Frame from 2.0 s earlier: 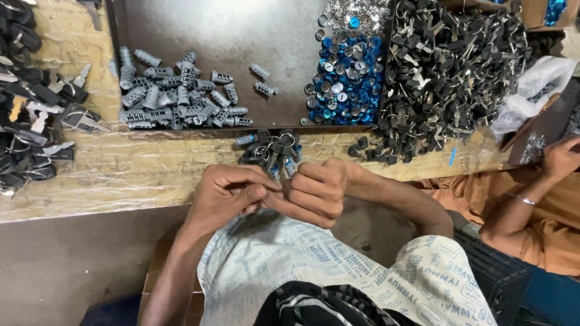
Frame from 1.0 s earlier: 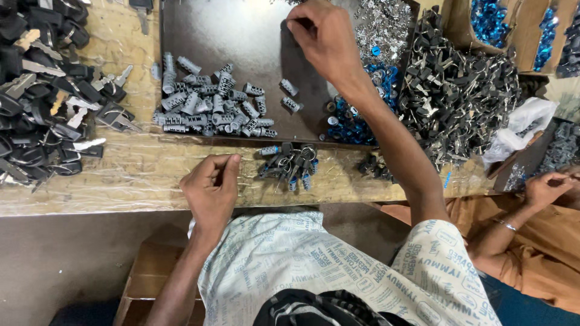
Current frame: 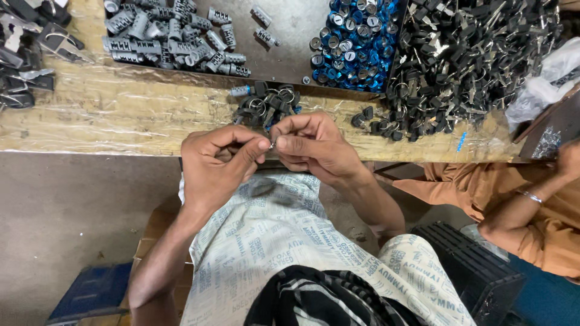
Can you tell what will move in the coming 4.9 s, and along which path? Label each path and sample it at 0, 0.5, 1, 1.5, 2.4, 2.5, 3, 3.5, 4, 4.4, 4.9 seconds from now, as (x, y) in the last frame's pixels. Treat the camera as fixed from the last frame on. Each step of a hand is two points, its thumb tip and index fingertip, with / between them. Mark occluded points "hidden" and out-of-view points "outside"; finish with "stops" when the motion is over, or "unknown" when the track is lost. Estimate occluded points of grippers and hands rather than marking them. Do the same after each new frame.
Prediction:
grey lock cylinder: (262, 15) (262, 15) (262, 15) (262, 15) (262, 15) (262, 15) (262, 15) (262, 15) outside (284, 101) (290, 133)
tiny silver metal lock part: (272, 145) (257, 120) hidden hidden (252, 131) (252, 132) (241, 132) (246, 133) (250, 133) (254, 134) (280, 125)
left hand: (265, 141)/(264, 146) (251, 126)/(248, 121) (223, 105)/(224, 109) (219, 101)/(222, 105) (242, 130)/(252, 126) (242, 130)/(250, 126) (240, 137)/(248, 134) (226, 121)/(232, 128) (235, 125)/(242, 133) (249, 128)/(257, 137) (272, 126)/(275, 133)
right hand: (284, 140)/(276, 144) (264, 124)/(262, 118) outside outside (256, 134)/(261, 125) (257, 134)/(260, 119) (248, 146)/(244, 131) (291, 15)/outside (283, 16)/outside (288, 107)/(289, 88) (291, 140)/(293, 124)

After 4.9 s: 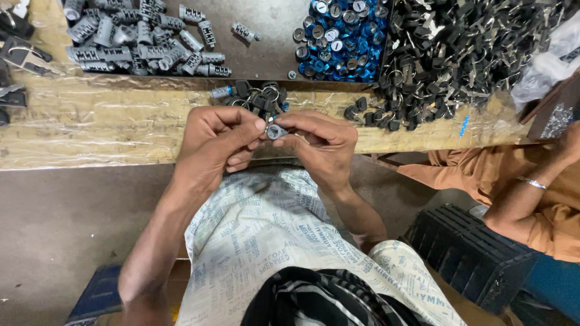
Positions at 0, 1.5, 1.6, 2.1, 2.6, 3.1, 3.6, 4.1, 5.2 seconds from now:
grey lock cylinder: (275, 132) (263, 136) (257, 140) (171, 97) (178, 99) (196, 106) (273, 163) (266, 178) (231, 131)
small blue lock cap: hidden hidden hidden hidden outside (279, 77) (272, 153) hidden (241, 130)
left hand: (258, 125)/(262, 131) (254, 133)/(249, 129) (264, 147)/(249, 134) (170, 98)/(167, 94) (181, 103)/(175, 95) (194, 104)/(192, 98) (263, 158)/(264, 149) (267, 170)/(271, 156) (244, 134)/(242, 123)
right hand: (280, 138)/(280, 121) (264, 141)/(271, 130) (262, 148)/(267, 134) outside outside (281, 16)/(277, 7) (278, 154)/(278, 151) (263, 181)/(272, 158) (289, 113)/(286, 110)

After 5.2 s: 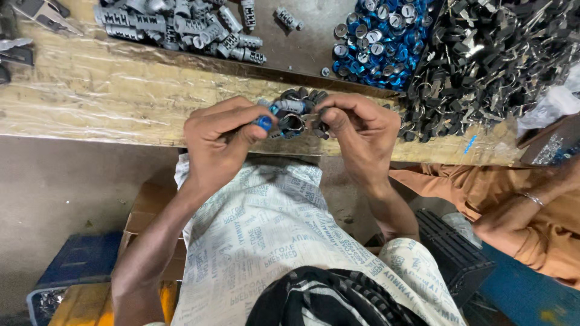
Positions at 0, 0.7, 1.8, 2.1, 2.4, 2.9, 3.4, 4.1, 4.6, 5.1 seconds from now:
black-headed keys on a ring: (320, 123) (281, 142) hidden hidden hidden hidden hidden hidden hidden hidden
left hand: (268, 127)/(267, 114) (256, 131)/(267, 114) (208, 90)/(214, 95) (238, 97)/(246, 100) (268, 119)/(269, 104) (206, 82)/(210, 73) (205, 87)/(211, 88) (261, 118)/(263, 119) (268, 125)/(266, 127) (226, 90)/(229, 91)
right hand: (318, 113)/(315, 108) (285, 124)/(287, 117) unknown

